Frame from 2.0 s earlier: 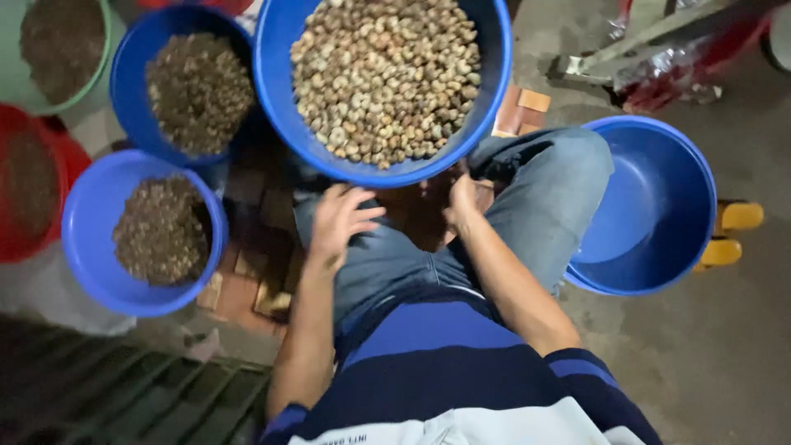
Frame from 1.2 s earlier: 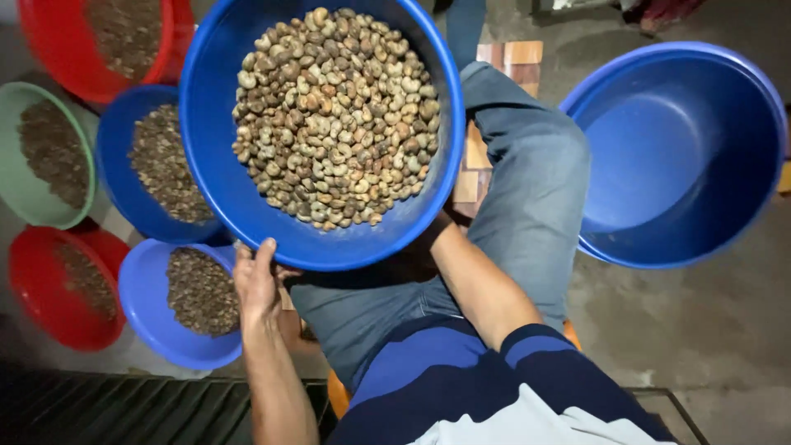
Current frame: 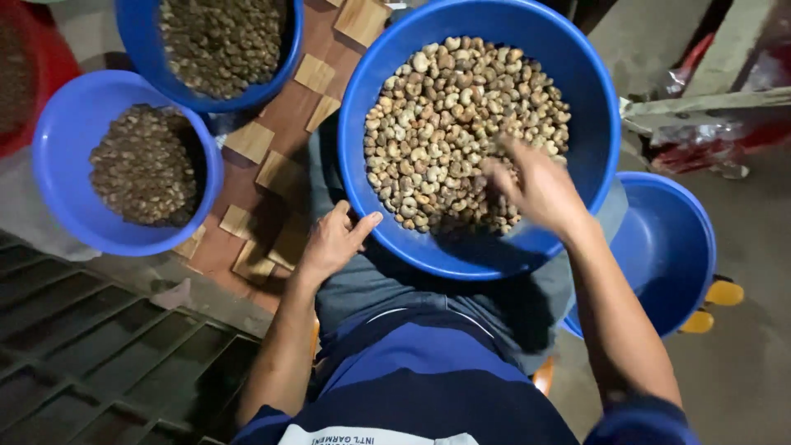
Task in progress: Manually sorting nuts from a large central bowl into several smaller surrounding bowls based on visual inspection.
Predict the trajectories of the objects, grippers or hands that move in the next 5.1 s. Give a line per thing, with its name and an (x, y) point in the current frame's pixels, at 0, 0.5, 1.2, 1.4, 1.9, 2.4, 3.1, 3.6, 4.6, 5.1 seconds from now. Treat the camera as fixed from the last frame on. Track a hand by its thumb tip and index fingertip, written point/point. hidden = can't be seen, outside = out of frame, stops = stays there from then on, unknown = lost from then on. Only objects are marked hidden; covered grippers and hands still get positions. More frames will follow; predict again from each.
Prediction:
left hand: (377, 219)/(358, 224) (435, 154)/(432, 115) (470, 164)/(470, 160) (472, 175)/(473, 161) (494, 179)/(493, 169) (436, 142)/(447, 122) (420, 144)/(415, 150) (445, 149)/(441, 136) (423, 127)/(424, 139) (429, 161)/(427, 151)
right hand: (492, 173)/(499, 139) (431, 214)/(445, 160) (467, 222)/(472, 201) (470, 220)/(476, 203) (468, 211)/(472, 197) (535, 171)/(529, 178) (442, 148)/(456, 145) (519, 133)/(496, 143) (457, 175)/(470, 165) (503, 132)/(490, 140)

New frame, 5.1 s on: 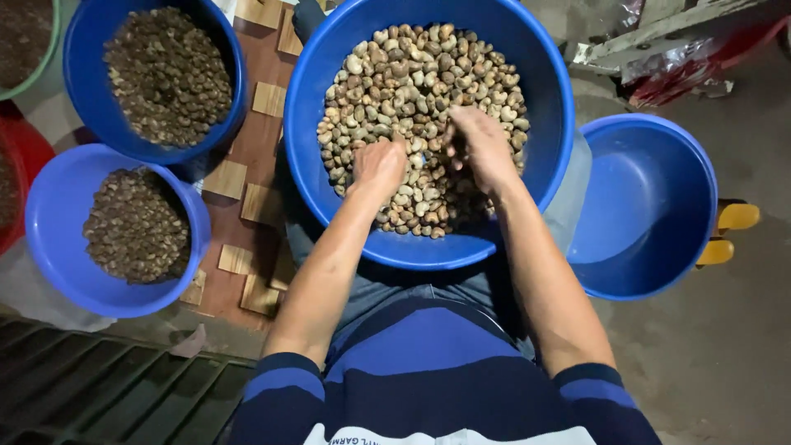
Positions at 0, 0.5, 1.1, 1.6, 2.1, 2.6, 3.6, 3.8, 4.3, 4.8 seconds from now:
smaller, nearly empty blue basin: (628, 209) (628, 209) (628, 209) (628, 209) (628, 209) (628, 209) (607, 210) (602, 220) (625, 358) (603, 368)
handful of cashew nuts: hidden hidden hidden hidden (461, 169) (626, 206) (619, 224) stops
left hand: (398, 158)/(397, 149) (362, 104)/(373, 112) (404, 138)/(400, 127) (385, 101)/(391, 102) (484, 157)/(488, 149) (382, 168)/(382, 158) (384, 176)/(379, 166) (381, 175)/(376, 166) (377, 168)/(371, 162) (379, 154)/(372, 150)
right hand: (453, 114)/(446, 125) (421, 138)/(425, 133) (481, 109)/(478, 131) (433, 143)/(441, 146) (481, 131)/(448, 142) (651, 189)/(630, 187) (581, 276)/(558, 281) (579, 285)/(566, 293) (577, 411)/(566, 418) (544, 383)/(524, 371)

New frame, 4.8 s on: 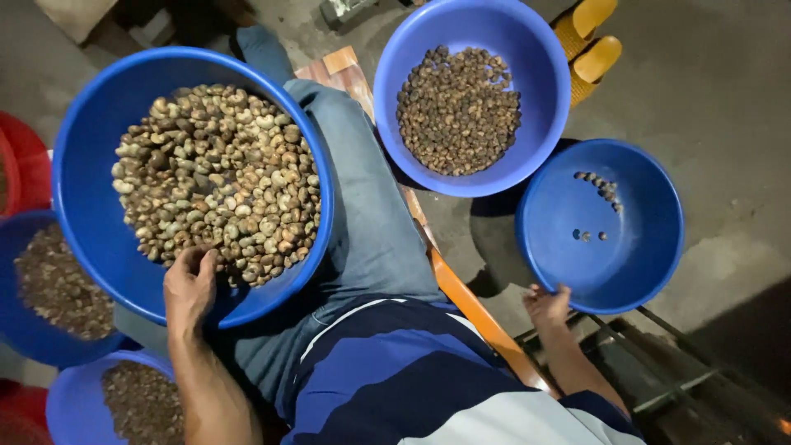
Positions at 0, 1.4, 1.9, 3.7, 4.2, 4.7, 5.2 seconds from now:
smaller, nearly empty blue basin: (601, 226) (583, 193) (451, 207) stops
left hand: (212, 251)/(211, 251) (182, 287)/(185, 285) (210, 271)/(208, 269) (176, 220)/(195, 226) (228, 220)/(235, 224) (197, 221)/(204, 214) (196, 214)/(202, 216)
right hand: (569, 279)/(544, 283) (494, 191)/(517, 183) (432, 146)/(437, 130) (227, 215)/(242, 202) (206, 216)/(213, 206) (227, 206)/(241, 200) (212, 203)/(222, 190)

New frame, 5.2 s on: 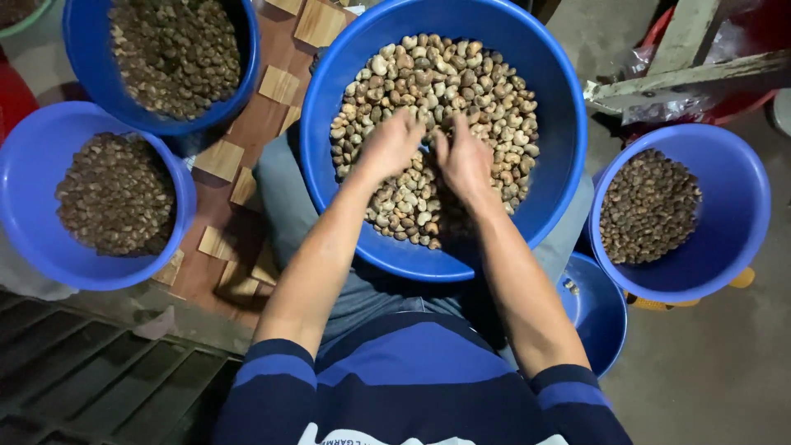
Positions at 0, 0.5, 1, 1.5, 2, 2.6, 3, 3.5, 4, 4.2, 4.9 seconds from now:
handful of cashew nuts: hidden hidden hidden hidden hidden (415, 153) (440, 148) (601, 281) (562, 299) hidden hidden
left hand: (418, 129)/(412, 132) (408, 107)/(413, 109) (416, 146)/(413, 138) (401, 91)/(404, 94) (400, 85)/(398, 90) (435, 116)/(440, 121) (383, 84)/(391, 104) (432, 186)/(432, 174) (433, 187)/(444, 171) (434, 158)/(447, 151) (415, 193)/(407, 185)
right hand: (433, 135)/(445, 132) (474, 106)/(461, 107) (427, 133)/(434, 117) (464, 98)/(453, 114) (412, 142)/(426, 135) (434, 109)/(412, 126) (452, 120)/(437, 125) (626, 264)/(610, 262) (575, 289)/(570, 297) (594, 267)/(597, 272) (440, 191)/(441, 175)

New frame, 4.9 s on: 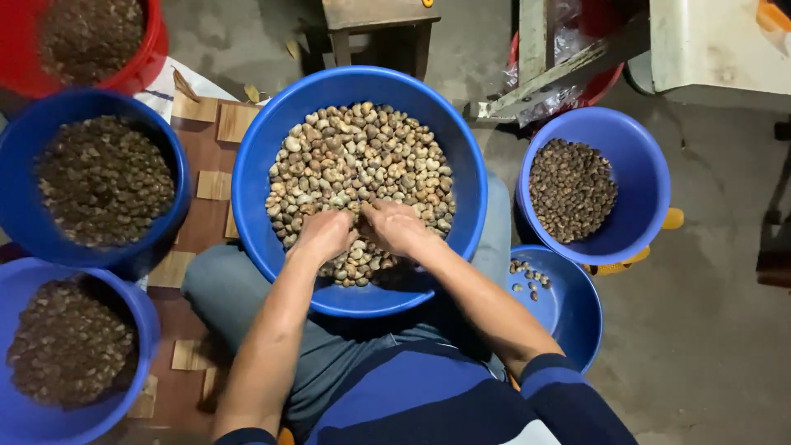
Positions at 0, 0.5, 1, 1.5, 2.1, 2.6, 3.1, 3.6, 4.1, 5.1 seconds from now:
left hand: (353, 238)/(345, 233) (360, 224)/(351, 221) (341, 193)/(346, 203) (348, 220)/(340, 215) (339, 188)/(338, 205) (342, 221)/(338, 219) (332, 201)/(340, 191) (309, 171)/(316, 185) (327, 198)/(334, 190) (282, 168)/(288, 167)
right hand: (371, 229)/(368, 214) (369, 210)/(373, 200) (384, 178)/(385, 190) (364, 214)/(374, 203) (366, 191)/(373, 201) (359, 215)/(367, 210) (364, 205)/(362, 206) (351, 208)/(354, 208) (347, 220)/(351, 211) (338, 212)/(343, 195)

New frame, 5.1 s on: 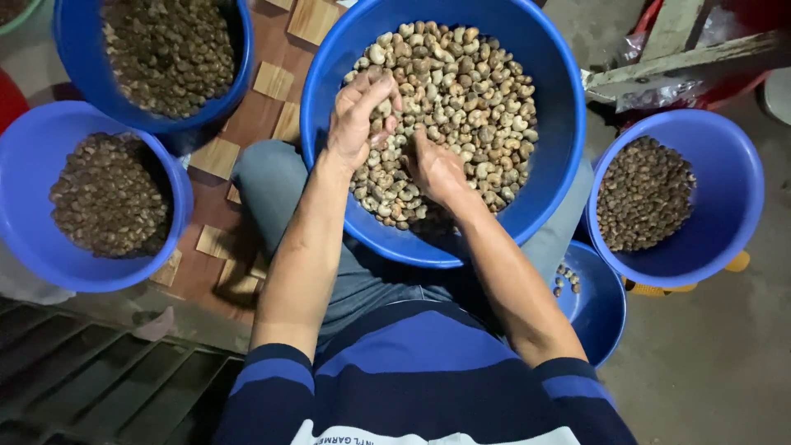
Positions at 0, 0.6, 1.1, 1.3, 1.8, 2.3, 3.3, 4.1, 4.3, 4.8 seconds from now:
handful of cashew nuts: hidden hidden hidden hidden hidden hidden (446, 146) (628, 257) (582, 289) (574, 298)
left hand: (388, 83)/(393, 84) (421, 154)/(425, 149) (425, 166)/(427, 157) (429, 136)/(422, 135) (428, 116)/(424, 123) (420, 159)/(425, 153) (453, 146)/(465, 133) (450, 206)/(453, 185) (449, 204)/(454, 183) (461, 153)/(462, 136)
right hand: (411, 153)/(421, 136) (502, 98)/(490, 114) (451, 135)/(454, 130) (436, 153)/(445, 149) (454, 124)/(446, 127) (461, 125)/(464, 139) (454, 120)/(438, 135) (663, 241)/(635, 229) (610, 279)/(597, 279) (615, 236)/(635, 228)

